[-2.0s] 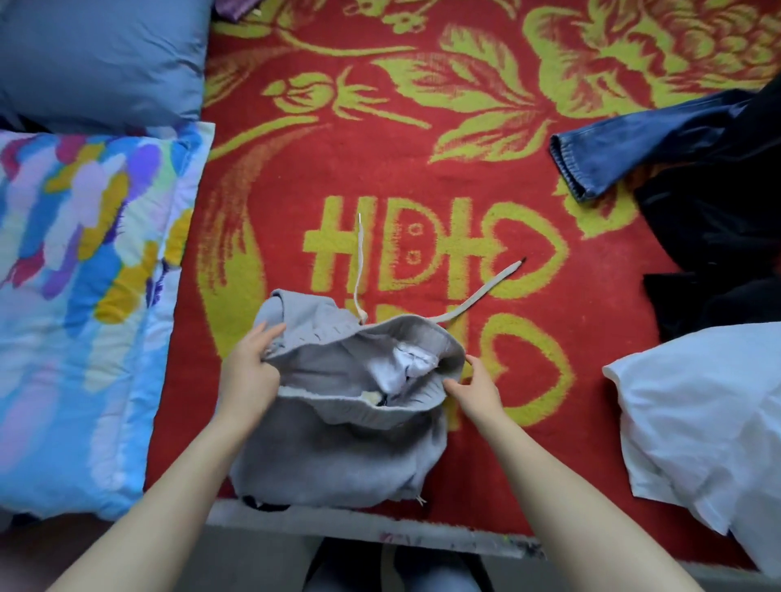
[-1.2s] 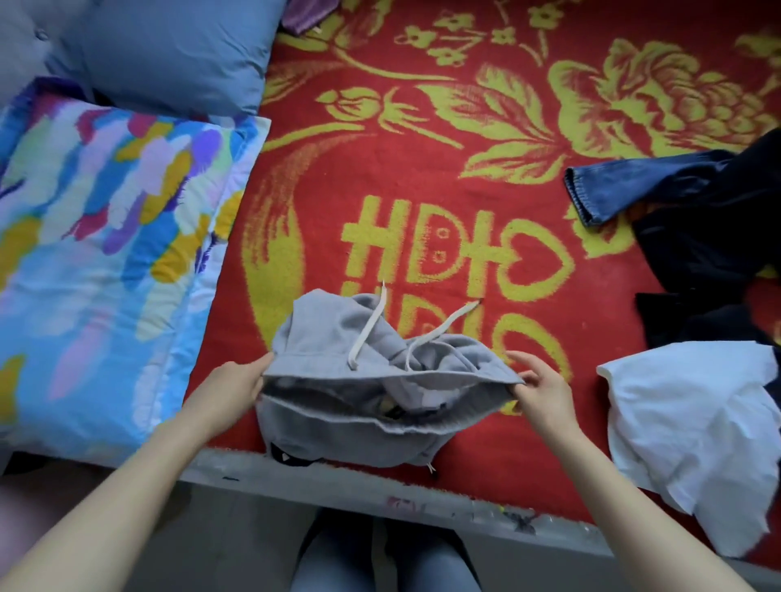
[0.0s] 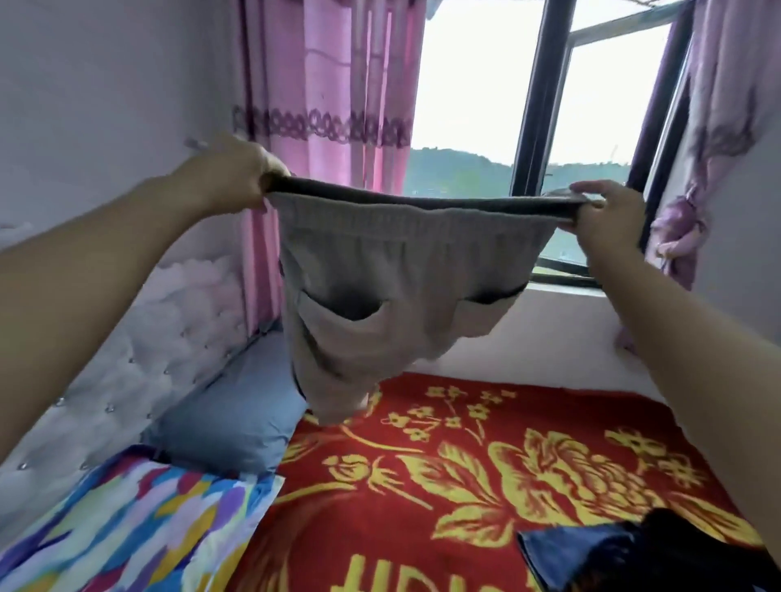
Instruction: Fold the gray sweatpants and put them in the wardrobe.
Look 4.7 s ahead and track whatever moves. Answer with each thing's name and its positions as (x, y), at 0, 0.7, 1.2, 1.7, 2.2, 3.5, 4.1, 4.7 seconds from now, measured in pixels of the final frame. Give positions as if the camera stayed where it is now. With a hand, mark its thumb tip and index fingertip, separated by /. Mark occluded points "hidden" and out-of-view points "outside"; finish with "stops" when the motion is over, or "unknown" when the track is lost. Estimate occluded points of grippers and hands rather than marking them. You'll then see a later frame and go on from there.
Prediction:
gray sweatpants: (397, 281) outside outside outside outside (344, 586) outside outside
left hand: (261, 198)/(281, 187) outside outside outside outside (338, 539)/(319, 544) stops
right hand: (576, 210)/(560, 188) outside outside outside outside (375, 514)/(391, 505) (468, 472)/(466, 471) (433, 496)/(435, 484)

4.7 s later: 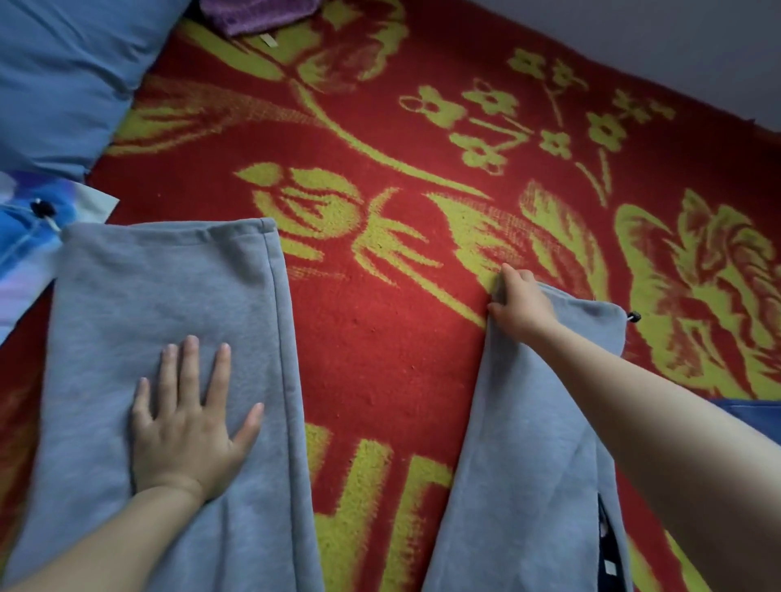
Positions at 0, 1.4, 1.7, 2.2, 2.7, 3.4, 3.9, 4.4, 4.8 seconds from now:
gray sweatpants: (275, 513) outside outside outside outside outside outside outside outside
left hand: (264, 384)/(222, 363) outside outside outside unknown
right hand: (496, 298)/(503, 272) outside outside outside unknown

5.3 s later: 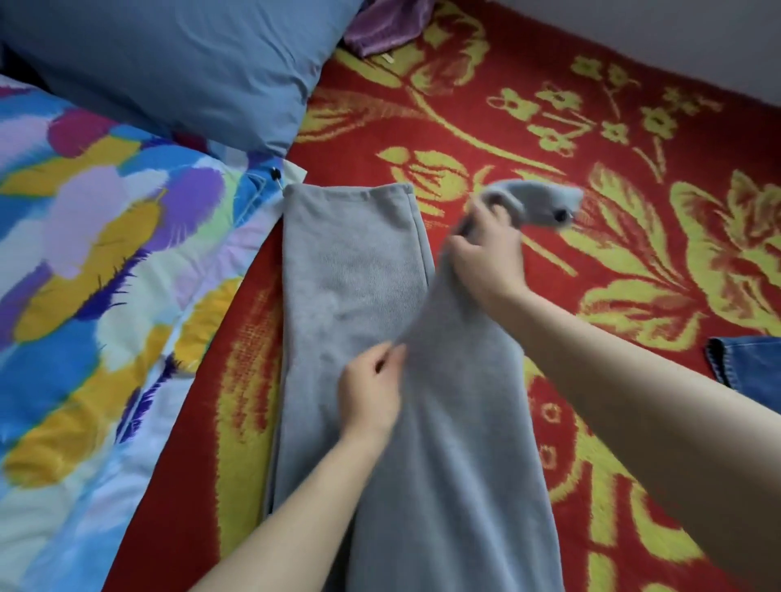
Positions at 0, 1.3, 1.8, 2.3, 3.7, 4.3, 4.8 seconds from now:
gray sweatpants: (421, 427) (381, 510) (381, 563) outside outside hidden hidden
left hand: (400, 345)/(405, 368) (288, 578)/(273, 556) outside outside unknown
right hand: (457, 240)/(455, 213) outside/(547, 563) outside outside outside unknown

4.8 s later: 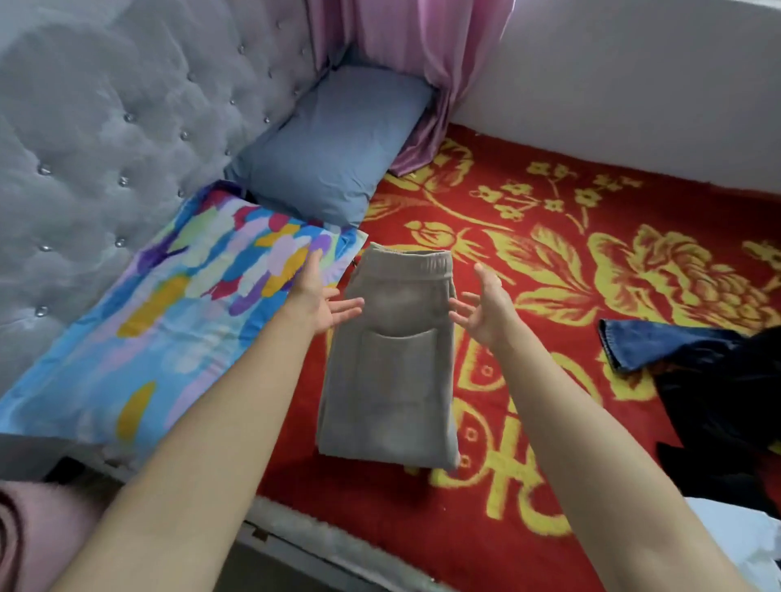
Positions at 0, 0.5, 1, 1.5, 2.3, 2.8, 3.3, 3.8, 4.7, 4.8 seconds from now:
gray sweatpants: (393, 360) (393, 352) (393, 355) (383, 399) (389, 338) (389, 349) (374, 396) outside hidden hidden
left hand: (321, 252)/(327, 270) (346, 410)/(314, 400) (343, 416)/(333, 421) (324, 469)/(323, 474) (376, 393)/(388, 339) (354, 386)/(373, 365) (343, 443)/(365, 410) outside/(275, 541) unknown
right hand: (468, 267)/(471, 277) (437, 429)/(448, 430) (430, 429)/(440, 435) (430, 479)/(441, 484) (401, 392)/(409, 348) (422, 402)/(409, 376) (412, 436)/(387, 415) (332, 513)/(288, 501) unknown

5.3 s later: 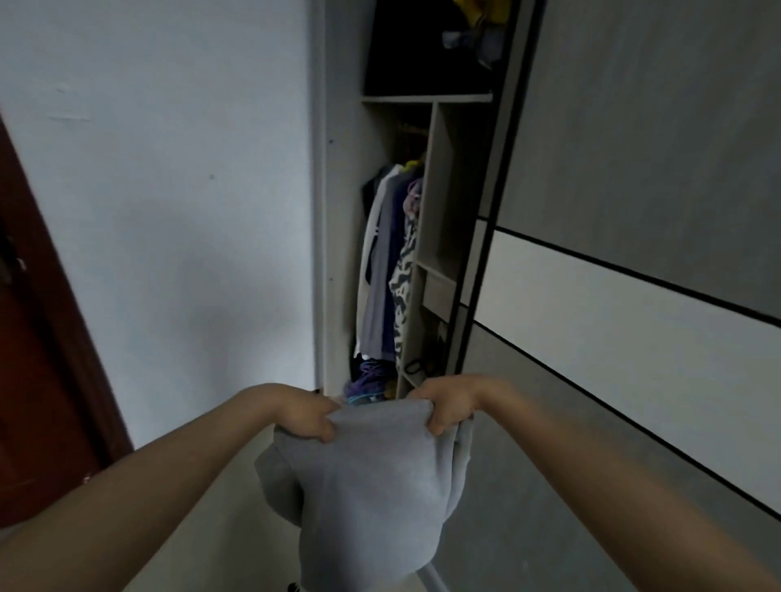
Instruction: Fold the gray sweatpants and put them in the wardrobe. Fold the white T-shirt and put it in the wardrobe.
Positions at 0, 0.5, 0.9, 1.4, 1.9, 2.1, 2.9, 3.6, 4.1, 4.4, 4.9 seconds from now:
gray sweatpants: (369, 491) (314, 340) (351, 286) (386, 259) (384, 232) (398, 227) (455, 244) (449, 242) (463, 243) (455, 237) (444, 236)
left hand: (333, 438)/(347, 425) (302, 312)/(314, 316) (347, 269)/(347, 270) (403, 249)/(415, 240) (413, 223)/(423, 220) (422, 204)/(429, 198) (433, 288)/(458, 263) (437, 261)/(449, 259) (446, 274)/(465, 270) (436, 275)/(456, 266) (430, 285)/(449, 264)
right hand: (428, 434)/(404, 419) (362, 317)/(349, 314) (395, 264)/(389, 266) (414, 233)/(410, 233) (402, 247)/(449, 215) (431, 226)/(451, 217) (458, 287)/(466, 270) (452, 277)/(455, 258) (463, 294)/(481, 270) (456, 285)/(472, 265) (434, 331)/(452, 310)

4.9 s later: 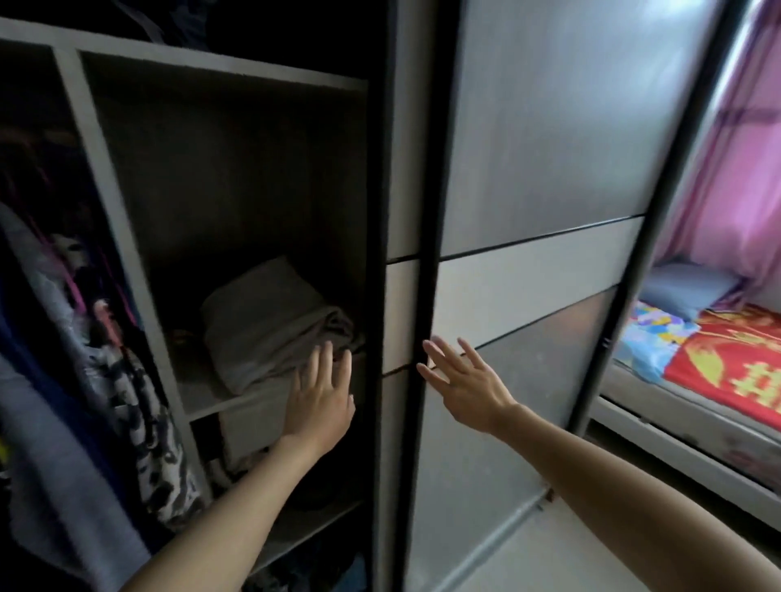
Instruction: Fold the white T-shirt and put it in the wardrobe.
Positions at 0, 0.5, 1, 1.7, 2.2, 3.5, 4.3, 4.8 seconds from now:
left hand: (349, 394)/(340, 347) (771, 583)/(772, 511) outside outside outside outside outside outside
right hand: (462, 411)/(435, 377) outside outside outside outside outside outside outside

